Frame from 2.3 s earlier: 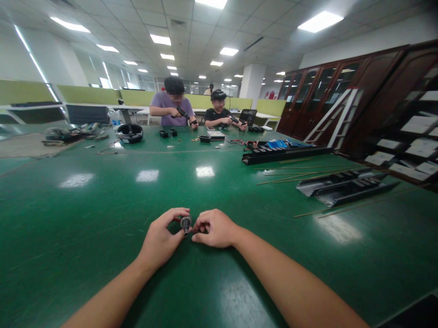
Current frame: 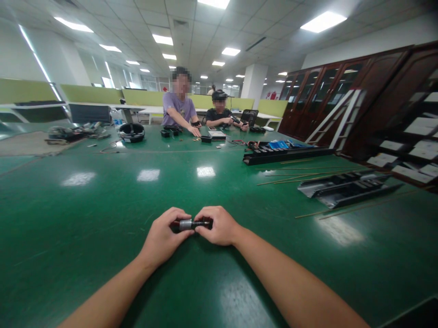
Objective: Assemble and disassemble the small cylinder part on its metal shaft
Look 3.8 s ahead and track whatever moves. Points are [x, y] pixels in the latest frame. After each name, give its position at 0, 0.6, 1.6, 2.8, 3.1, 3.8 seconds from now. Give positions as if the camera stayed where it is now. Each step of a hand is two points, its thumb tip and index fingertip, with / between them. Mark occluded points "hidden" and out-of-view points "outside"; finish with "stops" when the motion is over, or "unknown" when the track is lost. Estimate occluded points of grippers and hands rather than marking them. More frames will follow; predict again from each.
right hand: [198, 230]/[194, 225] [198, 229]/[195, 225] [197, 228]/[197, 224] [199, 226]/[199, 222] [199, 225]/[200, 222] [201, 222]/[202, 220]

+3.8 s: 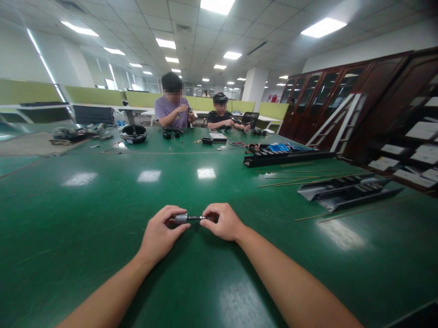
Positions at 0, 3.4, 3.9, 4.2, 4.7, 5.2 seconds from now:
small cylinder part on metal shaft: [184, 219] hidden hidden hidden [174, 223] [177, 229]
right hand: [201, 223]/[203, 221] [196, 241]/[197, 235] [196, 242]/[197, 235] [196, 240]/[197, 235] [201, 229]/[196, 218] [192, 239]/[188, 223]

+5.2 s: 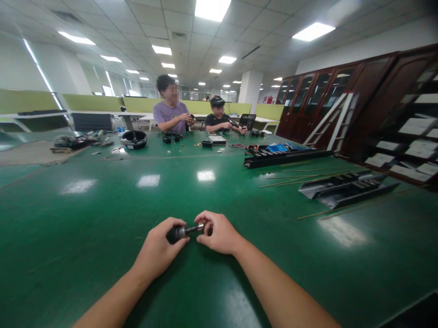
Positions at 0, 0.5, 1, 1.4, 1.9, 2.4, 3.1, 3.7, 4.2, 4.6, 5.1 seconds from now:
right hand: [200, 241]/[195, 225] [197, 239]/[192, 232] [195, 239]/[193, 234] [195, 240]/[194, 235] [196, 239]/[194, 236] [197, 239]/[195, 236] [196, 239]/[195, 237] [196, 237]/[196, 233] stops

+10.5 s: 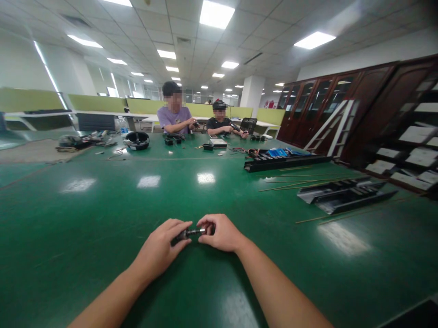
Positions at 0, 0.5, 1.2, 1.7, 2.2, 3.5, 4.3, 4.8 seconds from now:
left hand: [189, 238]/[193, 222] [187, 241]/[188, 233] [189, 239]/[189, 232] [187, 238]/[189, 232] [188, 240]/[189, 233] [189, 239]/[189, 232] [187, 237]/[187, 230] [185, 237]/[186, 228]
right hand: [201, 241]/[198, 230] [198, 242]/[194, 231] [195, 239]/[191, 234] [193, 240]/[192, 237] [194, 240]/[193, 238] [197, 239]/[195, 237] [195, 238]/[196, 234] [197, 237]/[199, 233]

